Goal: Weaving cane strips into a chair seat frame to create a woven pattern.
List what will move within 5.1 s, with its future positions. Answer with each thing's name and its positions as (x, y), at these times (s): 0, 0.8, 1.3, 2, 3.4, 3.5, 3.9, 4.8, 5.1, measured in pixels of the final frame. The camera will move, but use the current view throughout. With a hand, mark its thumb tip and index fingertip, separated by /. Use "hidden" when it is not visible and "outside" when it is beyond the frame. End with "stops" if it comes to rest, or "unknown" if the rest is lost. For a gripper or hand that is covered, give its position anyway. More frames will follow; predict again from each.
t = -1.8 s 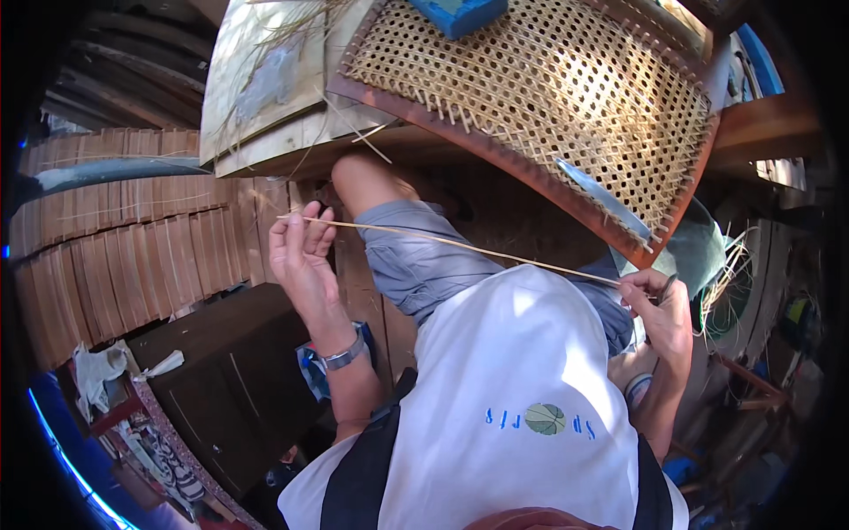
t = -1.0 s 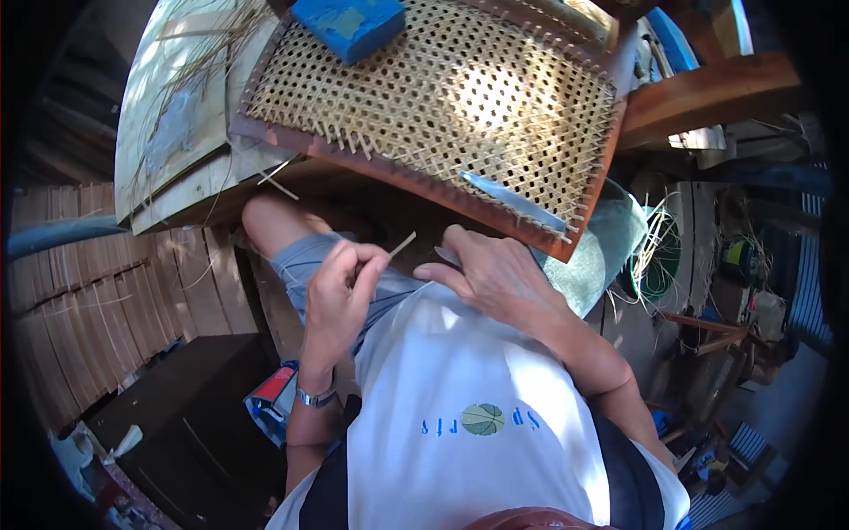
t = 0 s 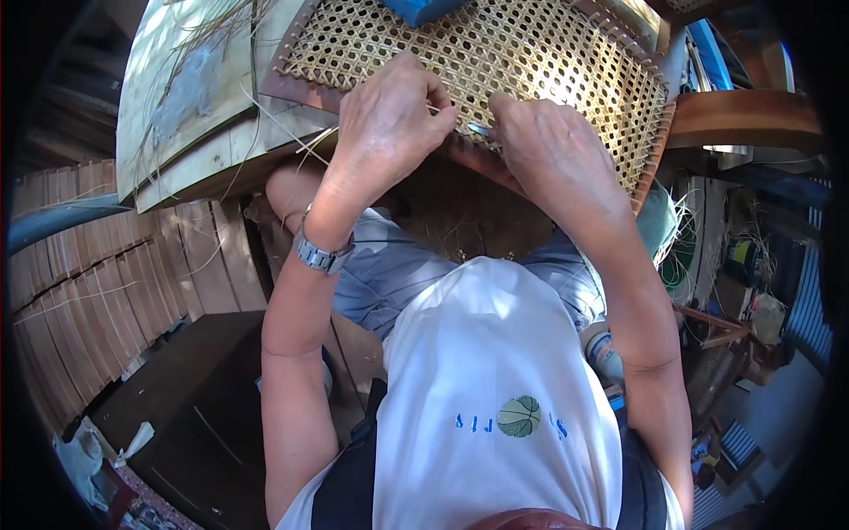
long thin cane strip: (322, 136) (333, 141) (337, 129) (336, 107) (553, 108) (556, 105) (531, 109) (475, 115) (475, 114)
small metal tweezers: (482, 130) (483, 131) (484, 130) (478, 124) (614, 102) (617, 101) (579, 100) (498, 123) (496, 122)
left hand: (449, 110)/(432, 103) (450, 113)/(443, 100) (448, 116)/(449, 105) (448, 104)/(436, 99) (539, 114)/(527, 105) (548, 114)/(534, 106) (525, 111)/(506, 103) (463, 104)/(450, 98) (463, 103)/(447, 96)
right hand: (502, 136)/(509, 118) (506, 133)/(519, 121) (509, 122)/(511, 112) (489, 117)/(506, 106) (562, 112)/(566, 114) (571, 116)/(571, 118) (537, 111)/(563, 117) (509, 123)/(529, 117) (508, 119)/(529, 118)

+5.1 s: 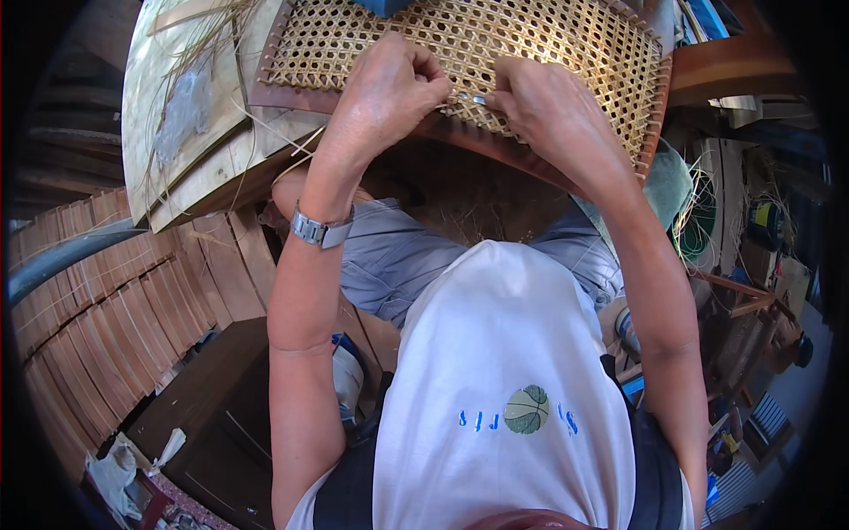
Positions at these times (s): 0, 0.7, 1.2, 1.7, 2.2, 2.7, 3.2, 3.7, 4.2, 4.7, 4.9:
long thin cane strip: (458, 94) (465, 98) (535, 81) (483, 89) (476, 89) (505, 82) (502, 82) (496, 85) (498, 84) (405, 121) (408, 122)
small metal tweezers: (482, 99) (486, 104) (578, 76) (503, 98) (526, 85) (546, 75) (524, 91) (515, 90) (541, 87) (571, 85) (522, 61)
left hand: (444, 85)/(428, 81) (460, 88)/(440, 85) (503, 91)/(488, 80) (471, 78)/(457, 70) (461, 81)/(448, 79) (477, 90)/(468, 80) (498, 69)/(482, 63) (481, 78)/(462, 75) (497, 93)/(477, 88) (390, 113)/(372, 104) (402, 133)/(380, 127)
right hand: (493, 95)/(515, 91) (482, 94)/(506, 96) (581, 74)/(617, 70) (526, 97)/(533, 78) (505, 86)/(518, 77) (555, 69)/(593, 70) (541, 87)/(557, 80) (527, 86)/(542, 81) (518, 78)/(541, 78) (554, 96)/(568, 85) (517, 81)/(536, 67)

